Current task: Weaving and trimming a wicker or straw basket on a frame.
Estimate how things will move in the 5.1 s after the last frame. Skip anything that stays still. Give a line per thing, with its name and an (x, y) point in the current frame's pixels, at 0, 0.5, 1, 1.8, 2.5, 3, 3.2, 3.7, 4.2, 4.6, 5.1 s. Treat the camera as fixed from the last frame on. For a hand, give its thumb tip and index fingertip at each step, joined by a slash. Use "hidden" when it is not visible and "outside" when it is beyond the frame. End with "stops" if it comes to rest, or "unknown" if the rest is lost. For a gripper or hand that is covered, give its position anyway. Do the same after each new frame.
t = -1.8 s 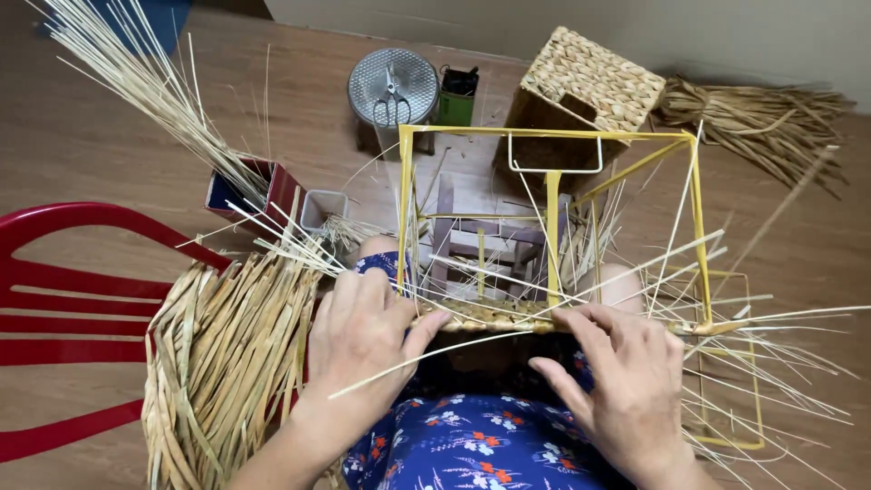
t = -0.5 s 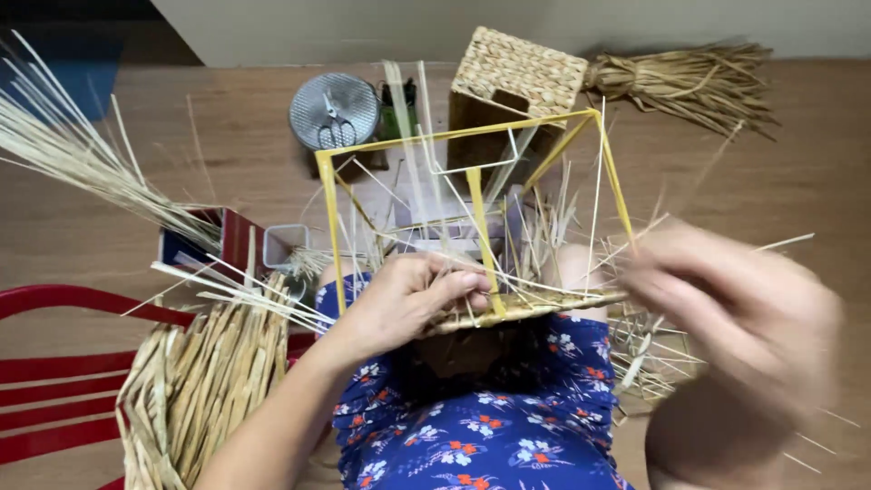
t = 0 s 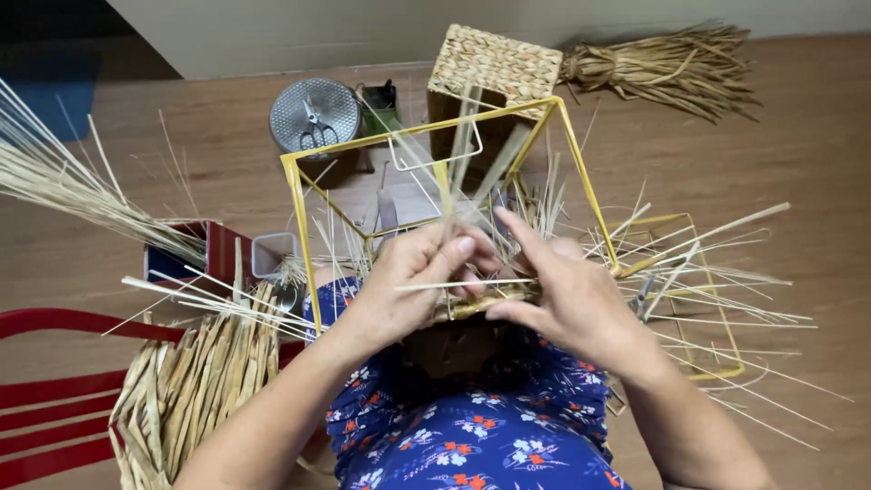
yellow wire basket frame with partly woven straw: (452, 225) (449, 231) (449, 239) (454, 231) (477, 128) (477, 205) (455, 260) (461, 257) (444, 252) (448, 252) (471, 254)
left hand: (466, 245)/(486, 253) (405, 225)/(423, 205) (401, 272)/(382, 278) (589, 297)/(589, 252) (229, 35)/(258, 19) (288, 306)/(288, 284) (299, 343)/(299, 326) (311, 348)/(305, 331) (209, 306)/(254, 319) (311, 382)/(288, 349) (390, 283)/(393, 287)
right hand: (495, 312)/(504, 217) (535, 210)/(517, 179) (516, 240)/(518, 225) (647, 308)/(631, 294) (685, 193)/(666, 175) (661, 267)/(615, 252) (622, 305)/(591, 287) (598, 325)/(604, 310) (464, 364)/(463, 312) (398, 375)/(387, 293) (392, 264)/(388, 274)

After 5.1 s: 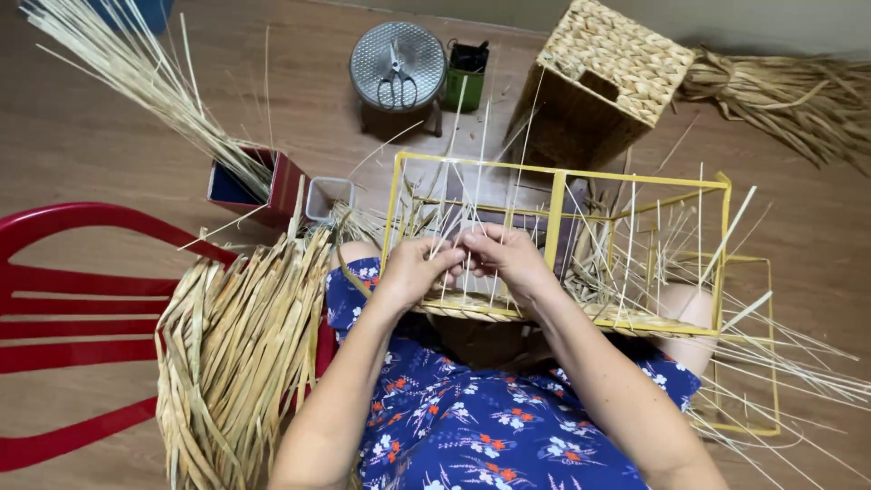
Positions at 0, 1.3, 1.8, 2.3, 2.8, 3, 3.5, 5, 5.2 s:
yellow wire basket frame with partly woven straw: (551, 248) (547, 247) (547, 240) (552, 235) (554, 233) (556, 232) (556, 229) (560, 237) (560, 237)
left hand: (461, 257)/(460, 262) (482, 318)/(491, 292) (469, 297)/(481, 283) (487, 309)/(475, 298) (492, 312)/(481, 297) (496, 304)/(490, 290) (493, 304)/(489, 290) (296, 150)/(288, 134) (368, 307)/(356, 274)
right hand: (469, 238)/(461, 248) (437, 225)/(426, 238) (451, 316)/(425, 279) (521, 314)/(513, 295) (518, 315)/(524, 304) (520, 307)/(531, 301) (539, 317)/(560, 327) (593, 394)/(590, 362) (609, 385)/(608, 359)

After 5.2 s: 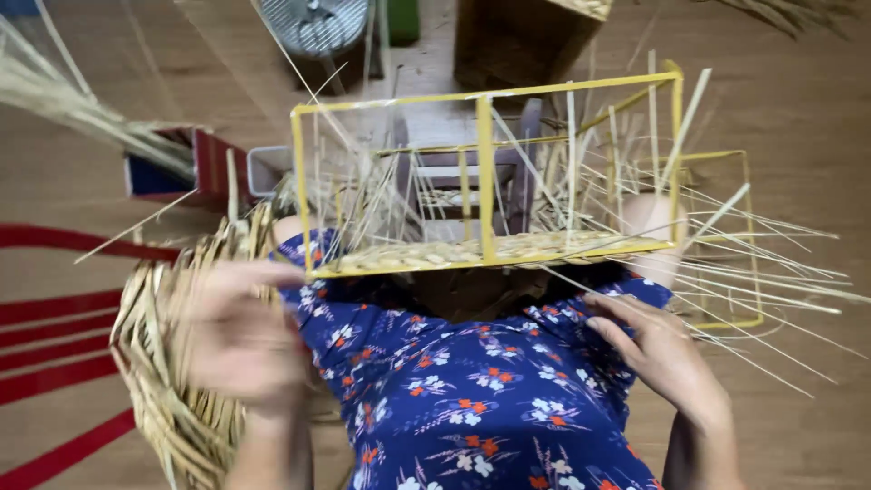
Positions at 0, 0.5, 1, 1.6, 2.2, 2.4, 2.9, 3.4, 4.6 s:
yellow wire basket frame with partly woven straw: (487, 184) (496, 189) (492, 185) (490, 191) (487, 198) (488, 194) (505, 183) (501, 187) (486, 199)
left hand: (285, 308)/(260, 273) (539, 239)/(538, 239) (528, 218)/(519, 216) (564, 257)/(550, 250) (553, 233)/(538, 236) (560, 265)/(546, 256) (559, 287)/(558, 281) (564, 257)/(550, 257) (574, 238)/(571, 240)
right hand: (595, 325)/(592, 298) (578, 269)/(590, 232) (576, 218)/(567, 204) (554, 198)/(552, 177) (543, 210)/(540, 209) (553, 216)/(553, 215) (590, 286)/(587, 284) (591, 276)/(599, 248) (589, 223)/(589, 232)

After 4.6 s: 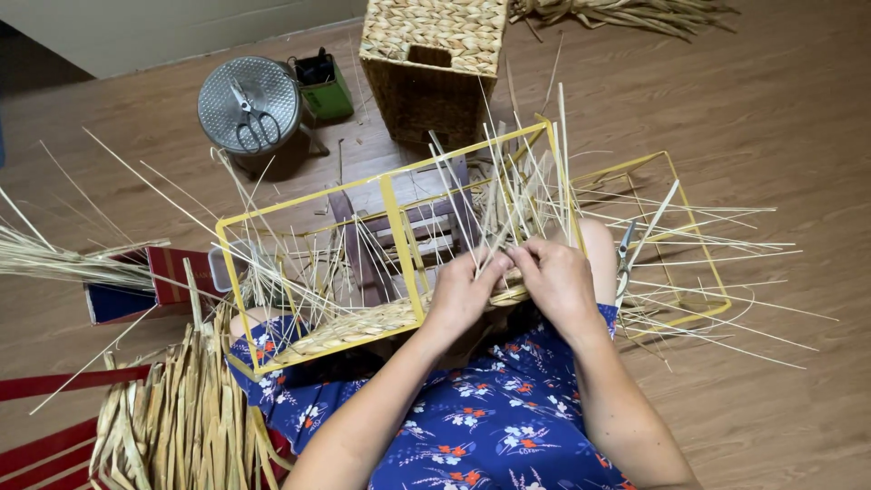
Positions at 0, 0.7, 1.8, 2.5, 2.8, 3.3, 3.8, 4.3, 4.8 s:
left hand: (505, 263)/(505, 264) (525, 277)/(529, 271) (527, 291)/(528, 279) (532, 294)/(522, 282) (533, 295)/(525, 284) (534, 284)/(524, 272) (531, 254)/(518, 267) (519, 194)/(526, 202) (455, 281)/(431, 232)
right hand: (513, 247)/(518, 253) (596, 301)/(605, 268) (534, 278)/(510, 250) (564, 287)/(569, 275) (561, 290)/(560, 275) (579, 280)/(604, 270) (575, 272)/(566, 287) (602, 279)/(590, 272) (548, 265)/(548, 250)

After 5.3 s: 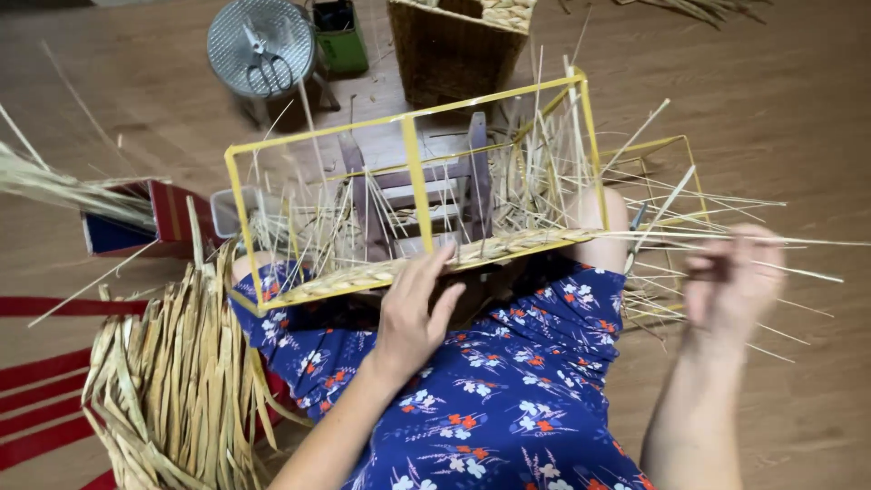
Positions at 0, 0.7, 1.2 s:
yellow wire basket frame with partly woven straw: (419, 195) (437, 199) (414, 196)
left hand: (457, 286)/(451, 254) (431, 281)/(426, 273) (298, 298)/(276, 282)
right hand: (749, 240)/(749, 240) (539, 283)/(529, 278) (426, 286)/(417, 258)

